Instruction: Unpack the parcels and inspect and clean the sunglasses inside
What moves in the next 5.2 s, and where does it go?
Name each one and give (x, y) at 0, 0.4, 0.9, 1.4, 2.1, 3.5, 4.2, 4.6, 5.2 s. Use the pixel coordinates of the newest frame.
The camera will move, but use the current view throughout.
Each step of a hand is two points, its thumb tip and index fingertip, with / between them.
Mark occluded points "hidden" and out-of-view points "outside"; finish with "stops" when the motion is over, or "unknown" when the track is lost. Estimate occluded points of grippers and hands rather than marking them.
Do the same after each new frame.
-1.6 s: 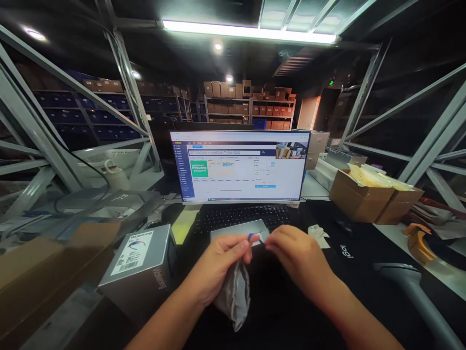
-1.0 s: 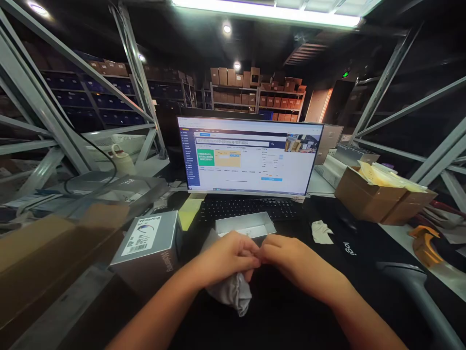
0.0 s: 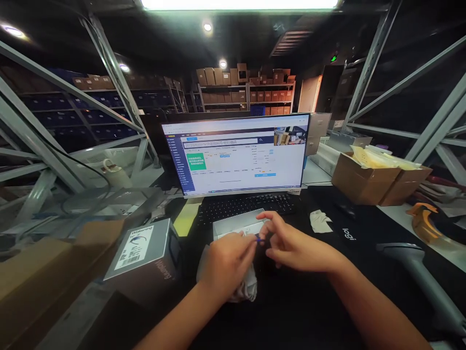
gray pouch with blue drawstring: (239, 286) (235, 289) (233, 289) (234, 286) (233, 287) (226, 271) (224, 275) (257, 279) (269, 278)
left hand: (253, 244)/(259, 246) (259, 248)/(261, 256) (259, 246)/(258, 245) (257, 239)/(255, 244) (257, 243)/(255, 250) (233, 221)/(234, 227) (184, 211)/(186, 214) (240, 243)/(242, 250) (265, 245)/(272, 238)
right hand: (264, 250)/(254, 222) (262, 247)/(259, 248) (261, 239)/(258, 242) (270, 228)/(268, 229) (267, 243)/(262, 245) (267, 243)/(268, 228) (308, 307)/(338, 316) (322, 241)/(330, 258) (261, 264)/(240, 237)

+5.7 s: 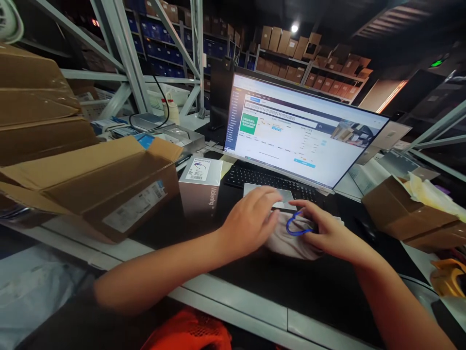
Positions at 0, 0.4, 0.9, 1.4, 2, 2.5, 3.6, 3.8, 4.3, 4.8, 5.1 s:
gray pouch with blue drawstring: (290, 236) (266, 234) (262, 241) (257, 240) (265, 246) (274, 244) hidden hidden hidden hidden hidden
black sunglasses case: (272, 264) (272, 264) (272, 264) (265, 264) (269, 259) (273, 256) (266, 245) (264, 244) (274, 252) (276, 249) (281, 250)
left hand: (276, 215)/(284, 209) (256, 262)/(266, 245) (247, 262)/(258, 254) (245, 269)/(255, 249) (243, 269)/(253, 256) (247, 265)/(251, 251) (231, 247)/(233, 246) (235, 235)/(228, 248) (284, 246)/(284, 254) (264, 254)/(275, 235) (261, 258)/(270, 233)
right hand: (306, 233)/(290, 206) (290, 236)/(277, 225) (277, 241)/(268, 241) (258, 245)/(261, 239) (288, 254)/(276, 254) (294, 258)/(300, 246) (279, 260)/(270, 223) (279, 259)/(269, 227) (270, 254)/(261, 238) (293, 246)/(284, 230) (313, 242)/(304, 233)

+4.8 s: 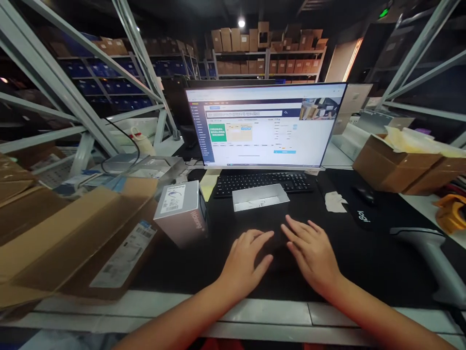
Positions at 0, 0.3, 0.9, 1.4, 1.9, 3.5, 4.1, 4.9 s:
black sunglasses case: (278, 249) (284, 248) (276, 248) (293, 215) (314, 207) (291, 220) (293, 251) hidden
gray inner box tray: (260, 197) (260, 197) (260, 197) (260, 197) (262, 230) (287, 226) (290, 262) hidden
sunglasses box sleeve with barcode label: (182, 214) (182, 214) (182, 214) (182, 214) (182, 214) hidden (240, 232) (272, 248)
left hand: (268, 258)/(273, 235) (266, 263)/(269, 234) (257, 277)/(270, 226) (268, 236)/(255, 203) (255, 250)/(258, 256) unknown
right hand: (292, 241)/(280, 227) (312, 229)/(301, 223) (289, 199)/(280, 204) (323, 208)/(321, 186) (338, 193)/(330, 186) (296, 246)/(315, 242) (303, 281)/(318, 275) (295, 281)/(325, 233)

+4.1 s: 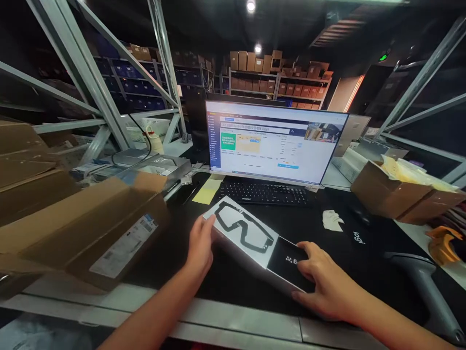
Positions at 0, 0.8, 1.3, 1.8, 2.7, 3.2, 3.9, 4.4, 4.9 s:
sunglasses box sleeve with barcode label: (242, 236) (272, 254) (263, 242) (249, 226) (251, 227) (266, 245) (252, 226) stops
gray handheld barcode scanner: (419, 275) (419, 275) (419, 275) (413, 267) (355, 246) (394, 246) stops
left hand: (218, 214)/(216, 216) (240, 238)/(231, 222) (261, 288)/(260, 234) (231, 229)/(226, 206) (233, 237)/(228, 210) (246, 279)/(240, 223) (222, 215)/(222, 209) (209, 191)/(204, 187) (209, 190)/(203, 187)
right hand: (298, 292)/(313, 287) (291, 289)/(322, 246) (283, 292)/(297, 240) (402, 259)/(414, 278) (351, 257)/(349, 254) unknown

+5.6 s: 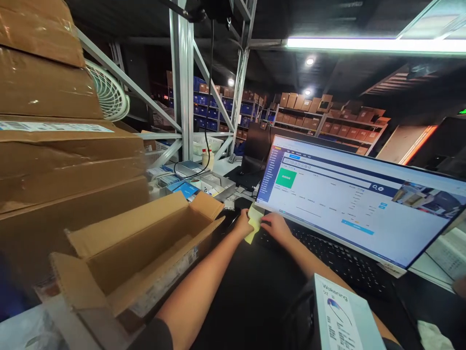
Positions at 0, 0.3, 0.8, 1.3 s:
left hand: (257, 220)/(254, 216) (260, 220)/(258, 217) (258, 218)/(255, 215) (275, 210)/(272, 202)
right hand: (258, 223)/(260, 220) (256, 221)/(258, 220) (255, 219)/(257, 220) (368, 301)/(374, 316)

